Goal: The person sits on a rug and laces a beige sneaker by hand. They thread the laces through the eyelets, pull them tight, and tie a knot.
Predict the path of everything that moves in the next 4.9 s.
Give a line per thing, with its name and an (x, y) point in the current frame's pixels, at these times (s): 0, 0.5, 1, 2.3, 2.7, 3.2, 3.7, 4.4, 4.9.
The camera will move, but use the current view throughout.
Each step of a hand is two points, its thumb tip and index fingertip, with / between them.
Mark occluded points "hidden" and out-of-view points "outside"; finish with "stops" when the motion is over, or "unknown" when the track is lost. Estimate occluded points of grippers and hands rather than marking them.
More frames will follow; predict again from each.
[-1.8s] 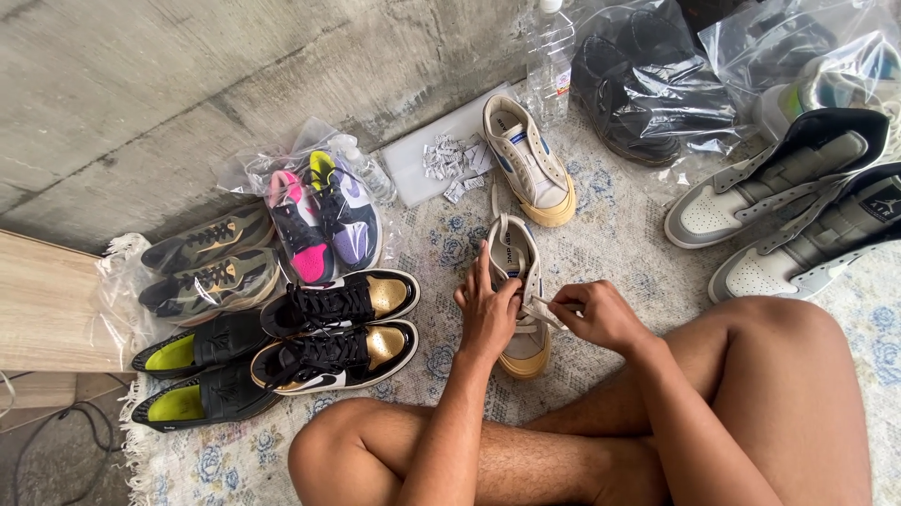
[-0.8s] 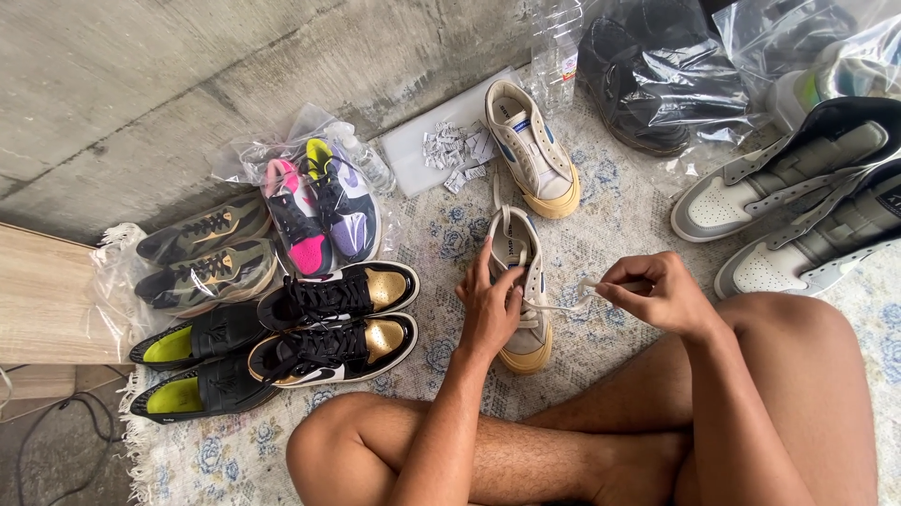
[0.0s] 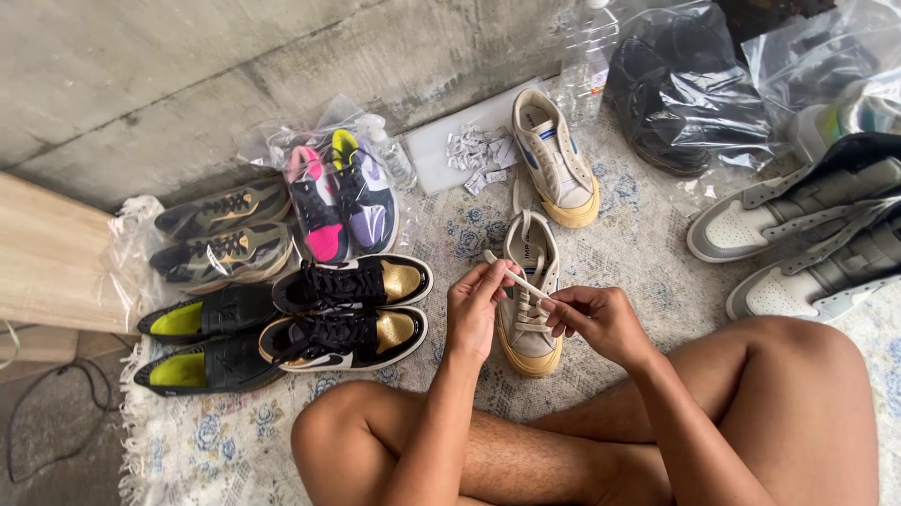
off-white shoelace: (522, 284) (493, 273) (415, 297) (404, 313) (402, 307) (426, 298) (495, 274) (540, 283) (564, 270)
left hand: (499, 265)/(508, 261) (407, 254)/(414, 245) (278, 279)/(286, 266) (256, 312)/(251, 320) (231, 303)/(262, 295) (298, 277)/(375, 228) (442, 272)/(480, 243) (554, 336)/(565, 337) (575, 344)/(572, 344)
right hand: (554, 307)/(547, 307) (555, 292)/(555, 294) (524, 321)/(524, 306) (525, 309)/(526, 301) (518, 327)/(513, 323) (478, 330)/(471, 323) (469, 302)/(462, 299) (511, 235)/(497, 227) (540, 197)/(529, 207)

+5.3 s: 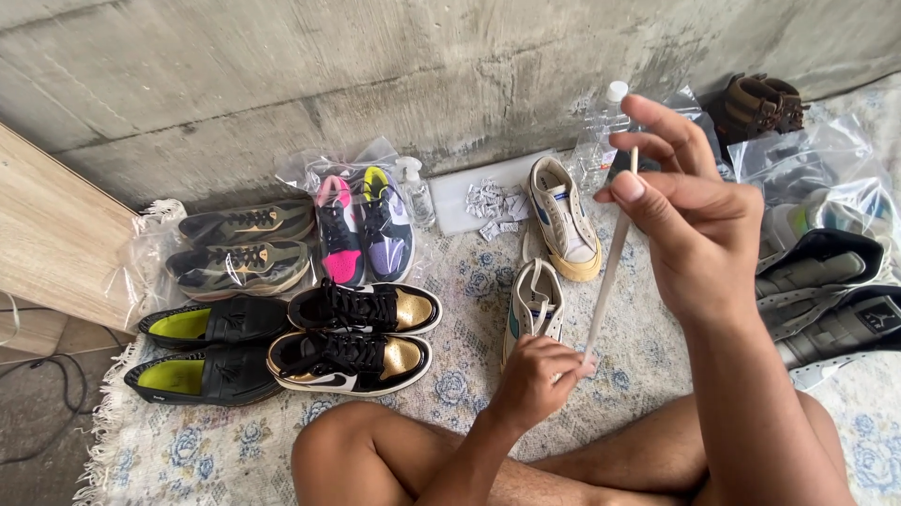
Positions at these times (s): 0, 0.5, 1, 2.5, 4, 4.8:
beige sneaker: (534, 326) (546, 348) (540, 338) (548, 335) stops
off-white shoelace: (607, 281) (481, 301) (533, 330) (560, 341) (574, 343) (599, 334)
left hand: (579, 367)/(588, 369) (543, 343)/(543, 337) (541, 340)/(535, 341) (506, 321)/(505, 324) (508, 321)/(509, 324) (543, 337)/(542, 336)
right hand: (621, 191)/(611, 198) (392, 237)/(409, 255) (544, 325)/(530, 313) (610, 364)/(612, 369) (646, 355)/(644, 368) (664, 313)/(654, 317)

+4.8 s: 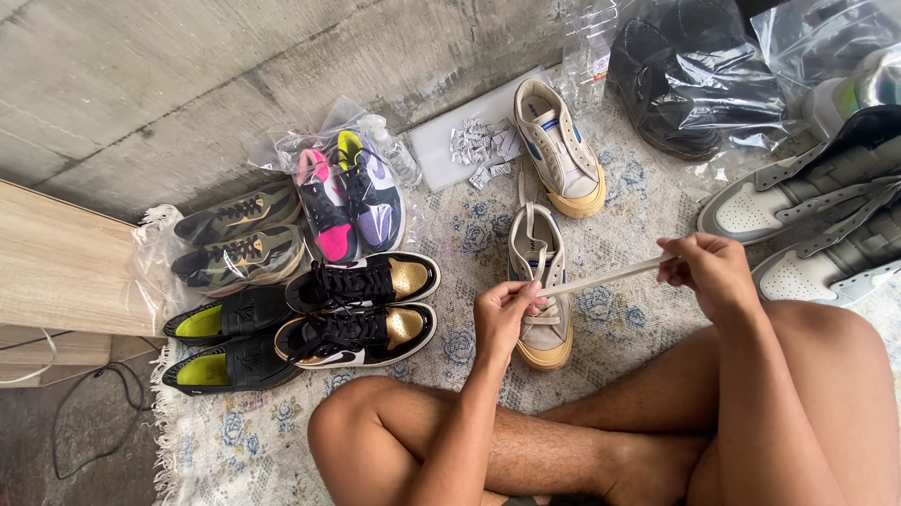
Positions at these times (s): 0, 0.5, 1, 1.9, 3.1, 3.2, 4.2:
off-white shoelace: (598, 277) (590, 262) (593, 241) (574, 248) (569, 241) stops
left hand: (536, 290)/(536, 288) (531, 302)/(523, 288) (532, 304)/(524, 289) (525, 291)/(520, 298) (501, 297)/(509, 268) stops
right hand: (672, 244)/(661, 249) (644, 245)/(660, 224) (636, 254)/(651, 183) (541, 289)/(567, 262) (527, 286)/(519, 283) stops

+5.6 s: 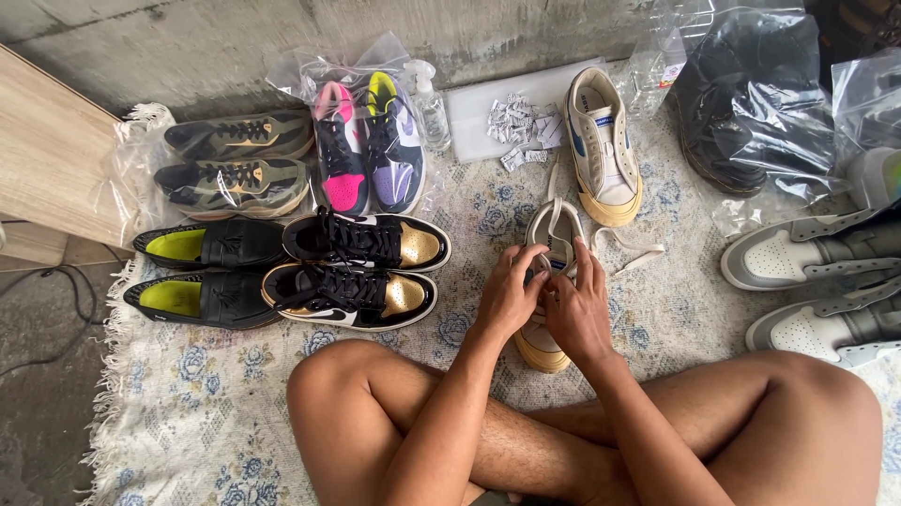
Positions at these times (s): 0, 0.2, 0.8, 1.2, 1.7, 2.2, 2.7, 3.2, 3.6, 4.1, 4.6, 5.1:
off-white shoelace: (605, 245) (605, 245) (604, 245) (605, 247) (585, 271) (589, 266) (591, 274) (568, 299) (568, 299) (568, 299) (568, 299) (564, 282)
left hand: (545, 275)/(546, 249) (546, 274)/(546, 247) (545, 274)/(535, 236) (546, 275)/(522, 243) (552, 295)/(533, 305) (547, 298)/(548, 302) (552, 285)/(534, 286) (566, 274)/(501, 242) (577, 270)/(519, 235) (544, 271)/(541, 242) (552, 280)/(531, 238) (533, 279)/(524, 282)
right hand: (548, 293)/(551, 290) (548, 296)/(550, 291) (545, 293)/(548, 291) (545, 293)/(546, 292) (555, 282)/(577, 253) (584, 294)/(584, 255) (572, 286)/(582, 265) (584, 293)/(582, 247) (578, 295)/(599, 243) (554, 294)/(584, 249) (578, 285)/(597, 251) (552, 300)/(560, 282)

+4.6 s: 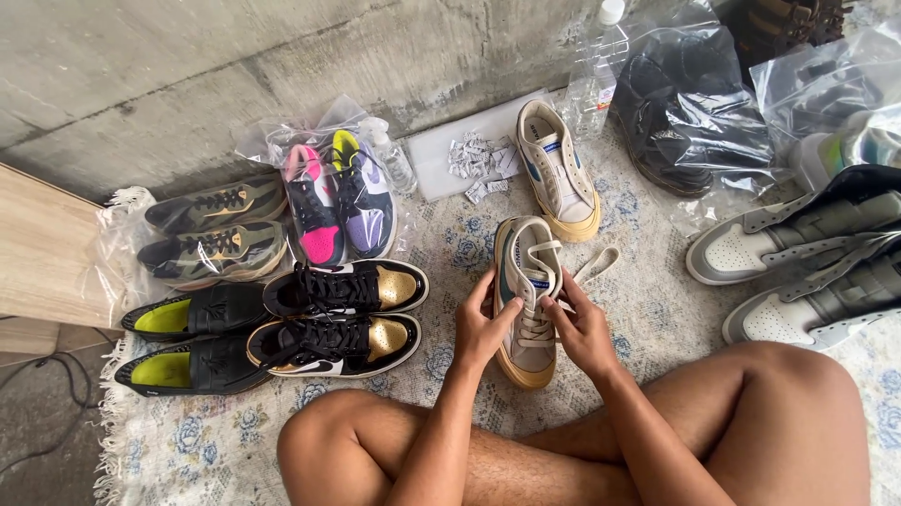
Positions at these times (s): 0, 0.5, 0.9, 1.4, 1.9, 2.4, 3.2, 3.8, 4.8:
off-white shoelace: (539, 312) (527, 302) (527, 298) (525, 297) (528, 297) (562, 290) (529, 296) (520, 307) (517, 297)
left hand: (520, 301)/(496, 263) (505, 302)/(498, 306) (511, 306)/(508, 315) (513, 309)/(511, 322) (514, 310)/(512, 322) (514, 297)/(500, 297) (515, 306)/(490, 290) (507, 320)/(486, 289) (513, 309)/(489, 286)
right hand: (543, 303)/(559, 268) (523, 320)/(528, 302) (525, 329)/(523, 310) (523, 330)/(522, 310) (519, 326)/(523, 307) (528, 314)/(525, 302) (516, 315)/(522, 310) stops

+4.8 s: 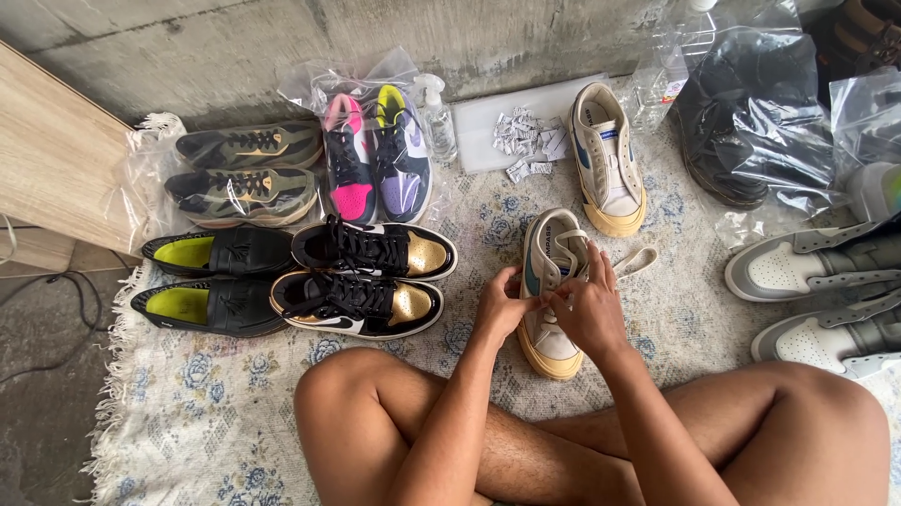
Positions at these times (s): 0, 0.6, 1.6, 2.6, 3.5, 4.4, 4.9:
off-white shoelace: (560, 284) (561, 288) (563, 290) (561, 288) (566, 289) (548, 298) (541, 303)
left hand: (547, 295)/(522, 269) (542, 299)/(520, 270) (543, 297)/(522, 271) (547, 279)/(521, 269) (543, 280)/(524, 265) (543, 295)/(534, 299) (530, 293)/(530, 299)
right hand: (547, 298)/(555, 302) (555, 306)/(554, 304) (541, 298)/(549, 302) (537, 305)/(548, 302) (563, 309)/(561, 305) (551, 320)/(548, 309) (556, 293)/(549, 278)

